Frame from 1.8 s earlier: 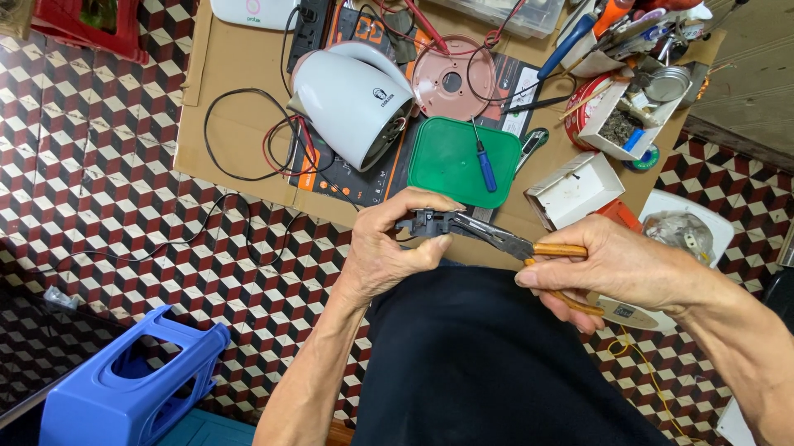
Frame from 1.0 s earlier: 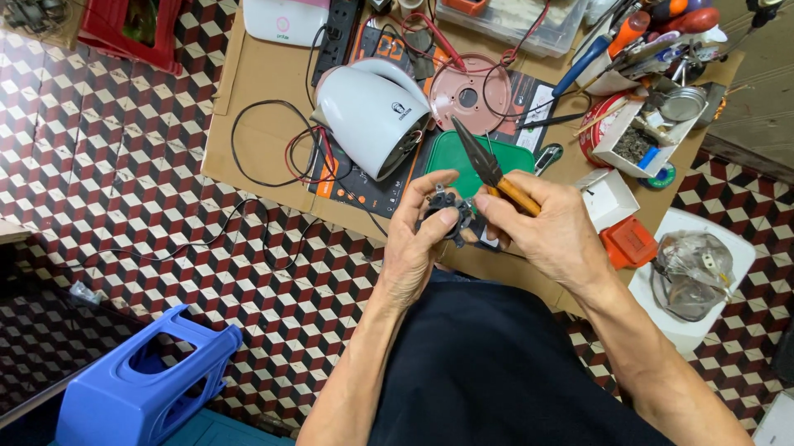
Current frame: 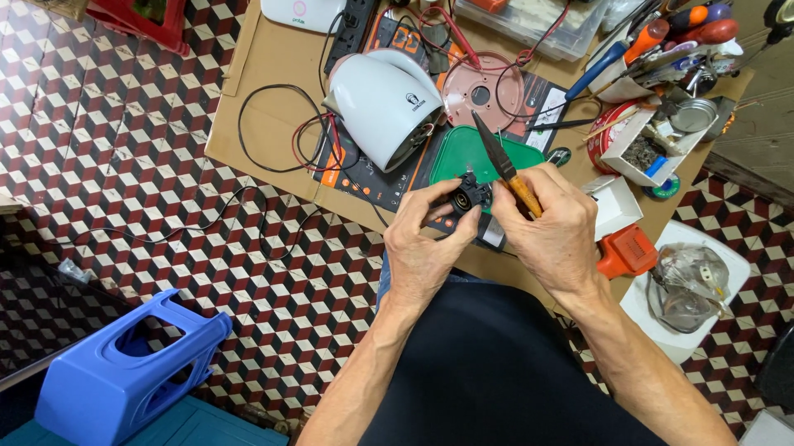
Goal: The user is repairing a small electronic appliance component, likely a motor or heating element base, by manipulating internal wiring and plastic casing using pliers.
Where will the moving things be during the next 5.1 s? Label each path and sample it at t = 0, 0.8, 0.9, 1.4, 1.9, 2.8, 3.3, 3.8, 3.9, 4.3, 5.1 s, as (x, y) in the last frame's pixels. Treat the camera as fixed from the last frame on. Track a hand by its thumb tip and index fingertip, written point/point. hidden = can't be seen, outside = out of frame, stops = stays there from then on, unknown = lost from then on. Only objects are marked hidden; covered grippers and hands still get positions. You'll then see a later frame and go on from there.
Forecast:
orange-handled pliers: (509, 173) (521, 196) (519, 193) (480, 237) (451, 240) (461, 235) (465, 239) (465, 240) (465, 243) (502, 167) (542, 230)
black round kettle connector: (468, 196) (465, 186) (466, 180) (417, 171) (413, 183) (411, 184) (410, 188) (410, 192) (414, 192) (425, 200) (478, 214)
left hand: (476, 213)/(455, 181) (478, 198)/(461, 164) (477, 194)/(459, 158) (391, 160)/(411, 139) (397, 171)/(406, 157) (407, 180)/(399, 166) (405, 183)/(399, 171) (408, 188)/(401, 175) (413, 187)/(409, 170) (453, 218)/(431, 175) (499, 232)/(477, 172)
right hand: (498, 186)/(513, 185) (498, 200)/(501, 204) (497, 201)/(495, 206) (481, 252)/(461, 261) (458, 250)/(445, 276) (462, 245)/(454, 278) (469, 243)/(464, 283) (471, 245)/(467, 286) (473, 245)/(461, 283) (485, 191)/(480, 191) (534, 239)/(548, 234)

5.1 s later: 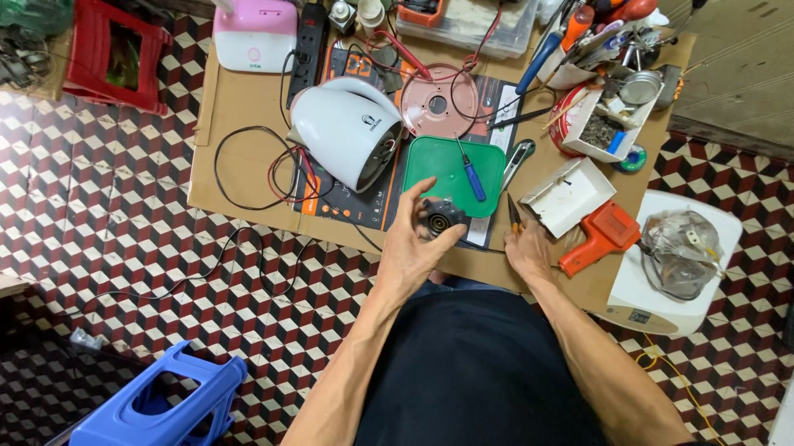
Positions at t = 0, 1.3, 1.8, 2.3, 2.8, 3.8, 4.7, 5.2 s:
orange-handled pliers: (515, 221) (508, 239) stops
black round kettle connector: (439, 218) (465, 201) (461, 199) (457, 193) (438, 205) (433, 223) (377, 178) (358, 166)
white electric kettle: (346, 131) (346, 131) (346, 131) (346, 131) (346, 131) (353, 145) (361, 148) (359, 154)
left hand: (461, 231)/(431, 179) (460, 220)/(457, 186) (465, 217)/(445, 175) (470, 211)/(441, 160) (448, 223)/(435, 197) (342, 166)/(324, 134) (310, 159)/(307, 147) (325, 184)/(309, 152)
right hand: (511, 231)/(524, 223) (483, 205)/(470, 182) (488, 198)/(468, 178) (482, 192)/(453, 171) (473, 193)/(443, 189) (440, 227)/(443, 205) (379, 182)/(393, 167) (361, 172)/(379, 150)

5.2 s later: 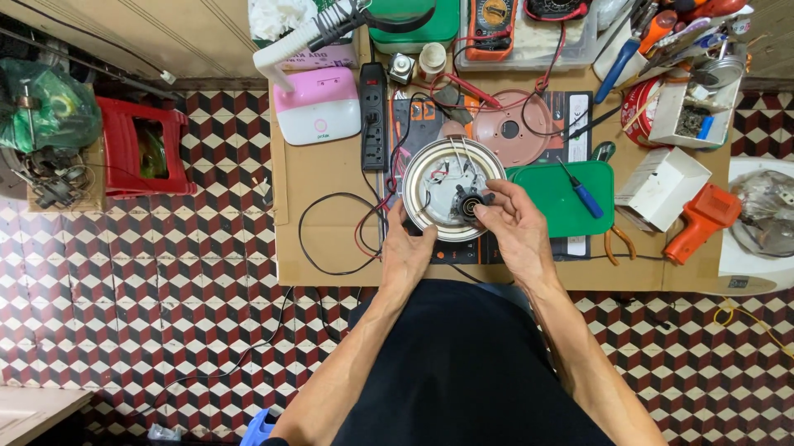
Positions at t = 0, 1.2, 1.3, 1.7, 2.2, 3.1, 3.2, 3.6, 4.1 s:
black round kettle connector: (470, 204) (496, 189) (509, 190) (481, 201) (458, 226) (475, 188) (472, 187) (471, 193) (471, 195)
white electric kettle: (453, 188) (458, 192) (459, 191) (469, 184) (461, 195) (467, 185) stops
left hand: (432, 227)/(400, 197) (449, 233)/(417, 182) (449, 232)/(417, 181) (460, 226)/(422, 183) (437, 198)/(433, 171) (436, 189)/(431, 178) (438, 191)/(432, 180) (442, 202)/(435, 183) (436, 187)/(427, 187)
right hand: (480, 211)/(486, 183) (505, 199)/(517, 162) (514, 200)/(517, 171) (486, 206)/(500, 193) (460, 236)/(468, 211) (478, 196)/(492, 180) (467, 203)/(487, 180) (463, 210)/(486, 181) (461, 211)/(487, 186)

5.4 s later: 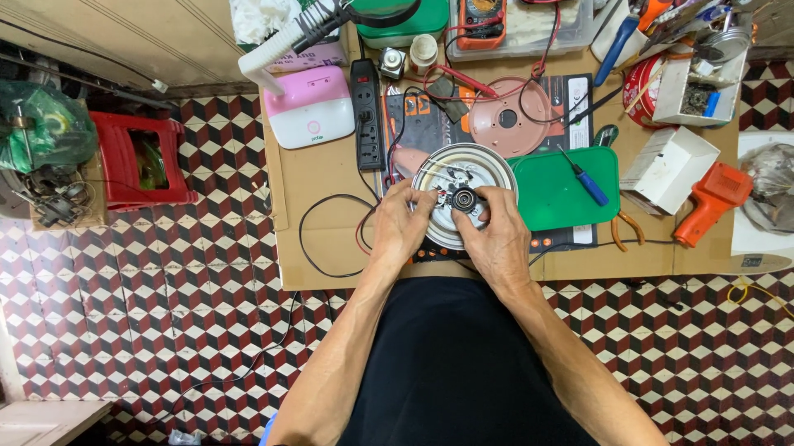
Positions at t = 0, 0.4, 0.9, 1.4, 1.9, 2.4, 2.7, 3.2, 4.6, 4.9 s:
black round kettle connector: (463, 199) (461, 198) (461, 195) (461, 193) (457, 190) (455, 184) (456, 194) (471, 169) stops
shallow white cardboard box: (669, 171) (669, 171) (669, 171) (669, 171) (669, 171) (669, 171) (669, 171) (696, 162) (657, 153) (650, 169)
left hand: (433, 195)/(427, 204) (433, 197)/(428, 205) (432, 197)/(427, 203) (431, 196)/(425, 203) (433, 194)/(414, 184) (458, 202)/(448, 171) (458, 211)/(449, 183) (481, 186)/(460, 161) stops
right hand: (455, 215)/(477, 192) (454, 213)/(474, 194) (456, 211)/(472, 186) (458, 212)/(473, 185) (458, 209)/(471, 178) (459, 215)/(469, 174) (506, 237)/(536, 200) (690, 204)/(689, 192) (616, 148)/(620, 143) (660, 145)/(658, 144)

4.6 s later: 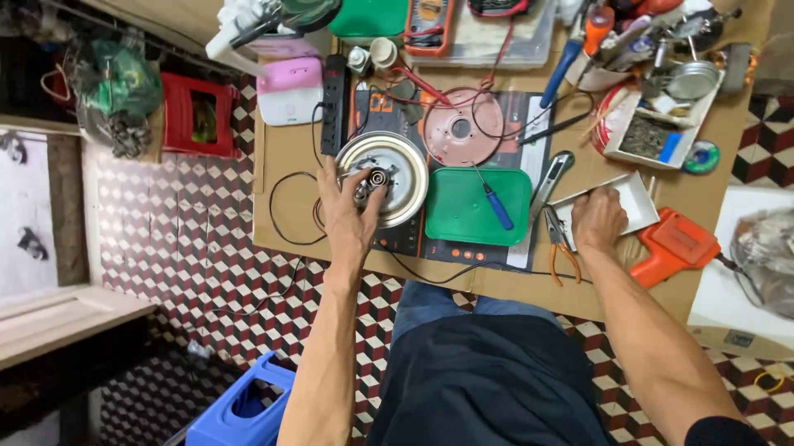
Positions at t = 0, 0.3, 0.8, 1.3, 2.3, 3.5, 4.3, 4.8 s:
black round kettle connector: (377, 178) (372, 182) (368, 186) (366, 187) stops
shallow white cardboard box: (614, 208) (580, 220) stops
left hand: (379, 190)/(363, 170) (378, 192)/(361, 172) (375, 197)/(358, 178) (373, 198)/(356, 178) (370, 199)/(354, 179) stops
right hand: (584, 195)/(592, 191) (607, 199)/(610, 198) (394, 192)/(398, 188) (394, 190)/(399, 185) (386, 193)/(389, 184) (385, 195)/(388, 189) (384, 196)/(390, 191) (386, 197)/(394, 193)

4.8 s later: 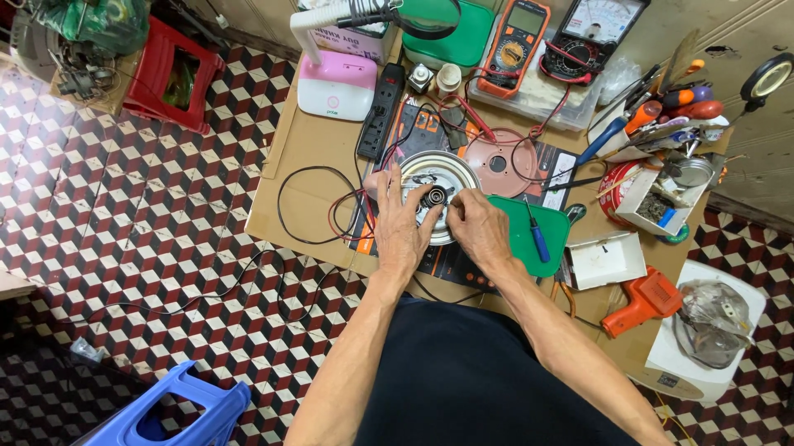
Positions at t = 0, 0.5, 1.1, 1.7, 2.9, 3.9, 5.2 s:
left hand: (438, 211)/(428, 187) (438, 214)/(428, 190) (439, 220)/(412, 185) (439, 220)/(428, 196) (436, 217)/(426, 193) (445, 217)/(434, 192) (446, 213)/(438, 189)

